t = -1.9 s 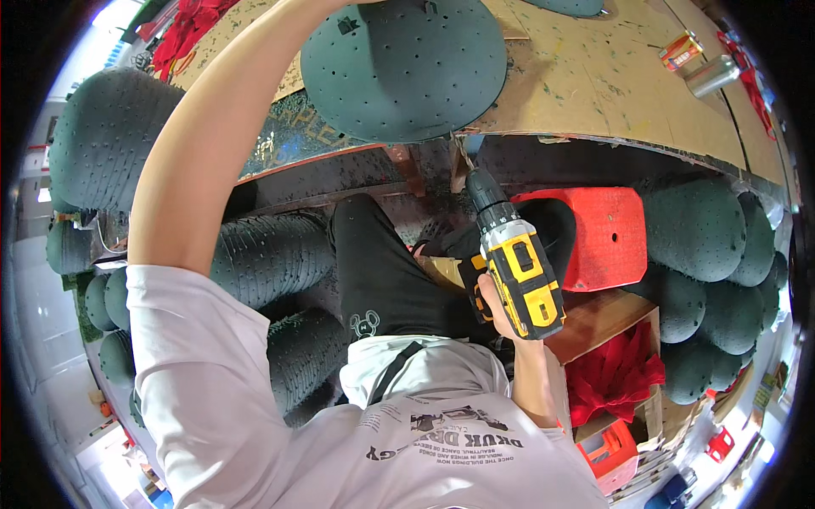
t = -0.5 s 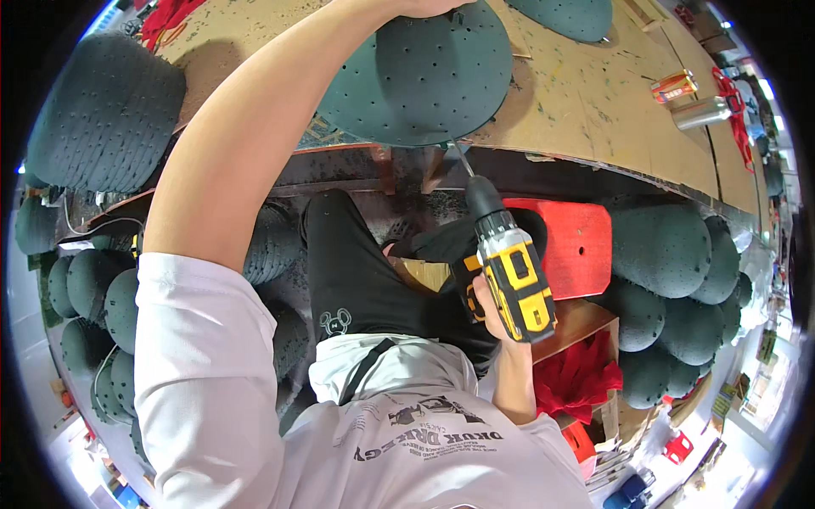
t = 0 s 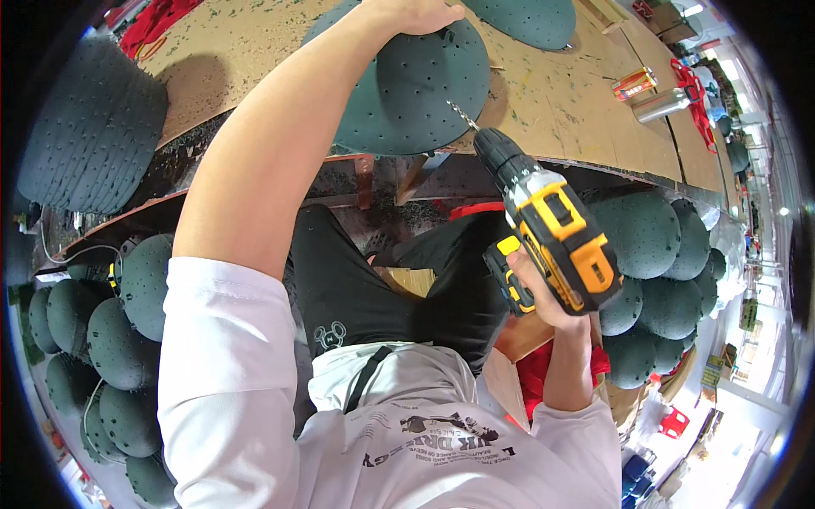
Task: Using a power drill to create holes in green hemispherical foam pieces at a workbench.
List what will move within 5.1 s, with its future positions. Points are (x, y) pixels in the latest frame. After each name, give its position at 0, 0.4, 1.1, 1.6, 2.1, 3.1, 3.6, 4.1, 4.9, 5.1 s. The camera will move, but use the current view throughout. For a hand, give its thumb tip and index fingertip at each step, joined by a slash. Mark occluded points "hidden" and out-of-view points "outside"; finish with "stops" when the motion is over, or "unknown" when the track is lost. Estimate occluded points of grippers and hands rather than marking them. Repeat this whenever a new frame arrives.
yellow and black cordless drill: (554, 232) (558, 217) (572, 209) (509, 147) (639, 145) (601, 107) (598, 108) (601, 109) stops
green perforated dome: (401, 79) (403, 79) (402, 82) (399, 80) (397, 79) (402, 71) (399, 46) (422, 63) (399, 66) (398, 67)
left hand: (457, 7)/outside (456, 7)/outside (463, 10)/outside (460, 9)/outside (454, 11)/outside (387, 155)/(401, 157) (403, 106)/(384, 84) (344, 122)/(346, 108) (314, 122)/(318, 111) (317, 126)/(314, 111)
right hand: (512, 263)/(518, 238) (508, 253)/(515, 227) (531, 246)/(535, 213) (487, 201)/(493, 153) (592, 155)/(592, 151) (568, 100)/(579, 96) (567, 100)/(579, 96) (570, 101)/(582, 97) stops

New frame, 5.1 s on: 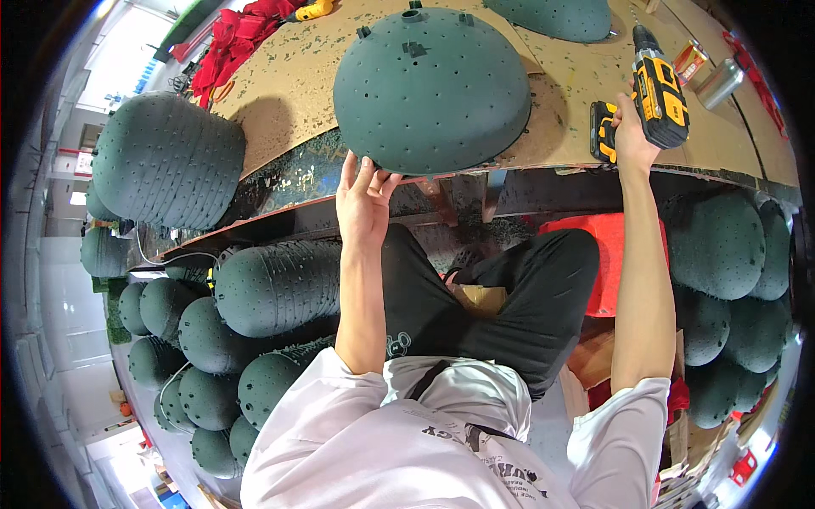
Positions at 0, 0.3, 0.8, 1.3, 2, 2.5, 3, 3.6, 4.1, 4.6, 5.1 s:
yellow and black cordless drill: (656, 97) (657, 99) (659, 97) (657, 96) (657, 96) (659, 96) (672, 177) (535, 287) (539, 283) (535, 288) (511, 239)
green perforated dome: (432, 92) (427, 92) (426, 96) (430, 104) (428, 102) (426, 98) (436, 99) stops
left hand: (365, 158)/(364, 144) (362, 159)/(354, 152) (350, 166)/(342, 156) (447, 17)/(424, 10) (414, 29)/(390, 37) (404, 21)/(377, 19) (446, 6)/(430, 13) (440, 10)/(430, 12) stops
right hand: (620, 94)/(628, 83) (620, 95)/(627, 82) (621, 94)/(628, 81) (620, 93)/(628, 82) (618, 93)/(624, 96) (618, 97)/(627, 84) (618, 169)/(627, 148) (501, 296)/(501, 297) (499, 295)/(501, 286) (496, 296)/(497, 285) (487, 250)/(488, 238)

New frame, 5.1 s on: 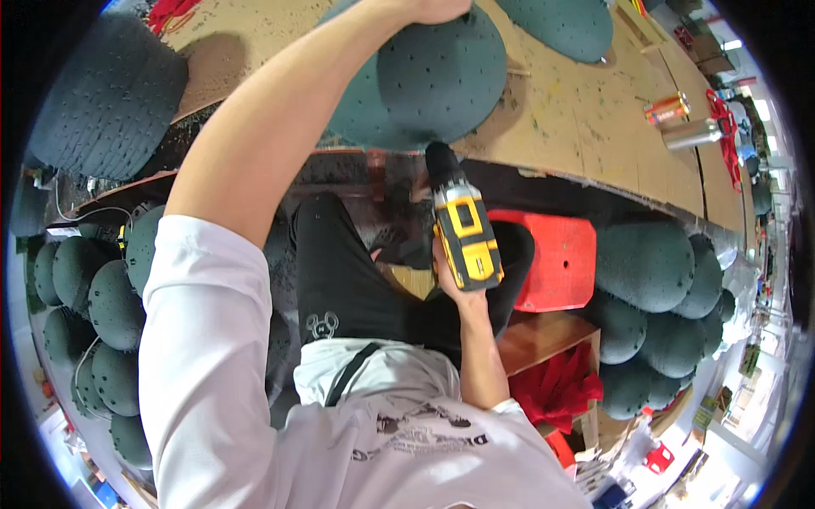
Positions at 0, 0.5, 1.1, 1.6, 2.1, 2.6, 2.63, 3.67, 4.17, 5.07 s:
yellow and black cordless drill: (463, 229) (483, 263) (547, 274) (563, 240) (579, 241) (598, 212) (594, 207) (627, 114) (607, 125) (569, 145)
left hand: outside outside outside outside outside outside outside outside (414, 134)/(412, 118) (401, 144)/(421, 155)
right hand: (435, 236)/(439, 224) (445, 269)/(447, 253) (497, 284)/(505, 268) (505, 264)/(517, 235) (516, 266)/(527, 237) (546, 252)/(551, 220) (542, 246)/(548, 211) (602, 99)/(605, 99) unknown

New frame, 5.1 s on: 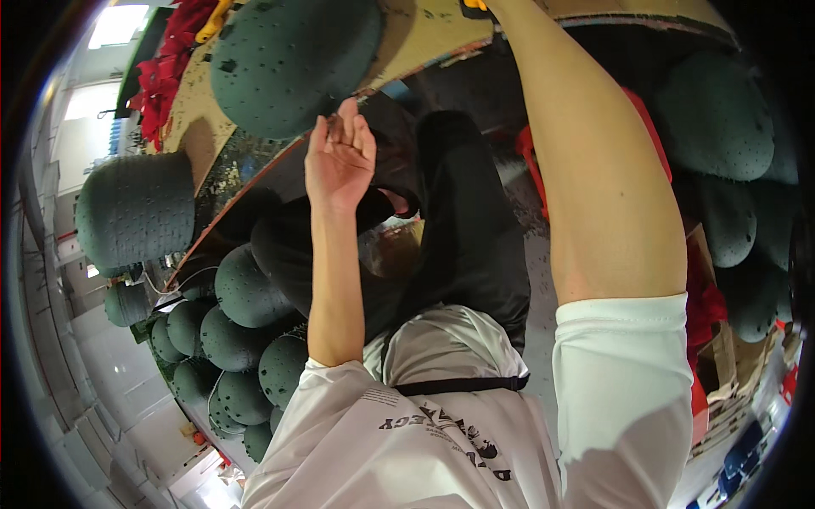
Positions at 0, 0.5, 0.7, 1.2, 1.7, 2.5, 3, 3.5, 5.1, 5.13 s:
yellow and black cordless drill: (475, 6) outside outside outside outside outside outside outside (442, 212) (444, 210)
green perforated dome: (295, 64) (295, 64) (295, 64) (295, 64) (295, 64) (287, 57) (282, 75) (272, 91) stops
left hand: (318, 120)/(333, 117) (334, 96)/(338, 86) (338, 98)/(340, 98) (361, 123)/(361, 141) (327, 121)/(330, 116) (249, 149)/(249, 129) (248, 159)/(257, 150) (285, 189)/(286, 182) (325, 136)/(332, 132) (325, 136)/(333, 133)
right hand: outside outside outside outside outside outside outside outside (420, 236)/(414, 230) (420, 237)/(415, 230)

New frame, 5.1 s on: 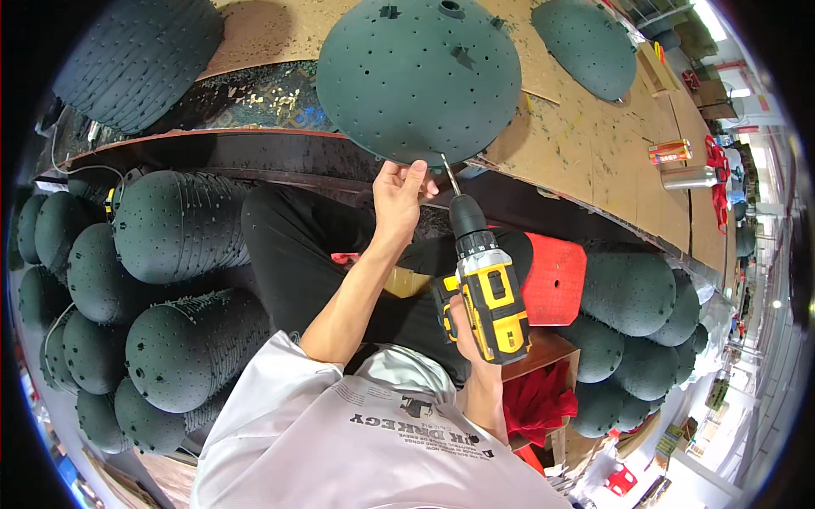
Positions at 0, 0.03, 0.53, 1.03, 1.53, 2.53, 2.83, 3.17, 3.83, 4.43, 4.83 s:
yellow and black cordless drill: (490, 295) (492, 295) (481, 260) (491, 299) (488, 289) (563, 292) (572, 277) (579, 278) (580, 282) (582, 253) (555, 218)
left hand: (422, 160)/(423, 159) (422, 160)/(423, 159) (428, 170)/(426, 168) (424, 167)/(423, 168) (427, 166)/(427, 168) (432, 162)/(441, 158) (431, 168)/(434, 158) (433, 168)/(435, 162) (437, 172)/(437, 169) (436, 165)/(435, 160) (432, 156)/(430, 145)
right hand: (456, 301)/(455, 294) (455, 302)/(454, 295) (444, 276)/(448, 265) (460, 306)/(461, 293) (459, 299)/(455, 296) (511, 310)/(527, 285) (515, 300)/(531, 276) (530, 294)/(536, 282) (534, 297)/(543, 276) (538, 284)/(546, 253) (515, 263)/(549, 223)

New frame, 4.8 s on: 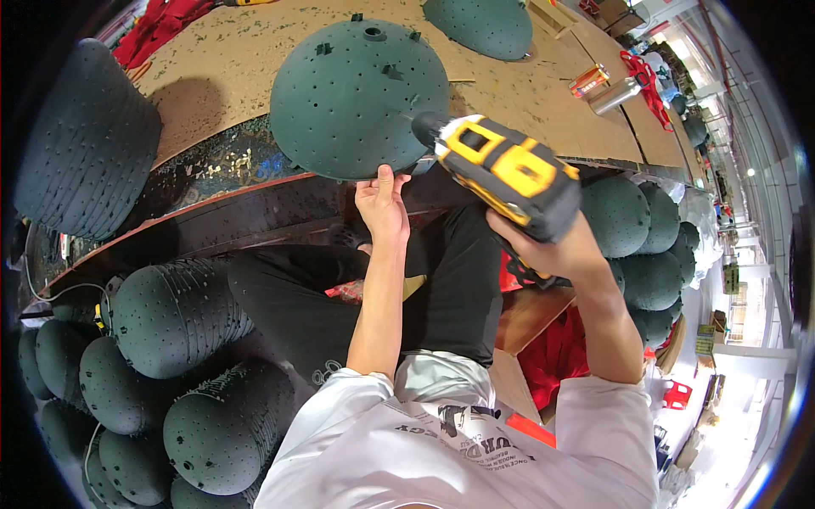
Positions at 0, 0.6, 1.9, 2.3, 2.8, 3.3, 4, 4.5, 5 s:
yellow and black cordless drill: (504, 173) (555, 93) (556, 103) (552, 104) (559, 102) (575, 125) (474, 259) stops
green perforated dome: (360, 99) (371, 93) (370, 85) (378, 54) (344, 88) (350, 99) stops
left hand: (383, 166)/(378, 158) (381, 188)/(369, 177) (357, 158)/(343, 142) (326, 126)/(307, 104) (253, 149)/(256, 140) (333, 202)/(331, 195) (374, 168)/(375, 168) stops
right hand: (487, 223)/(501, 179) (530, 98)/(536, 95) (529, 102)/(535, 94) (522, 104)/(533, 98) (528, 104)/(536, 93) (538, 116)/(546, 102) (444, 284)/(444, 274) (442, 284)/(442, 269) (441, 290)/(441, 277)

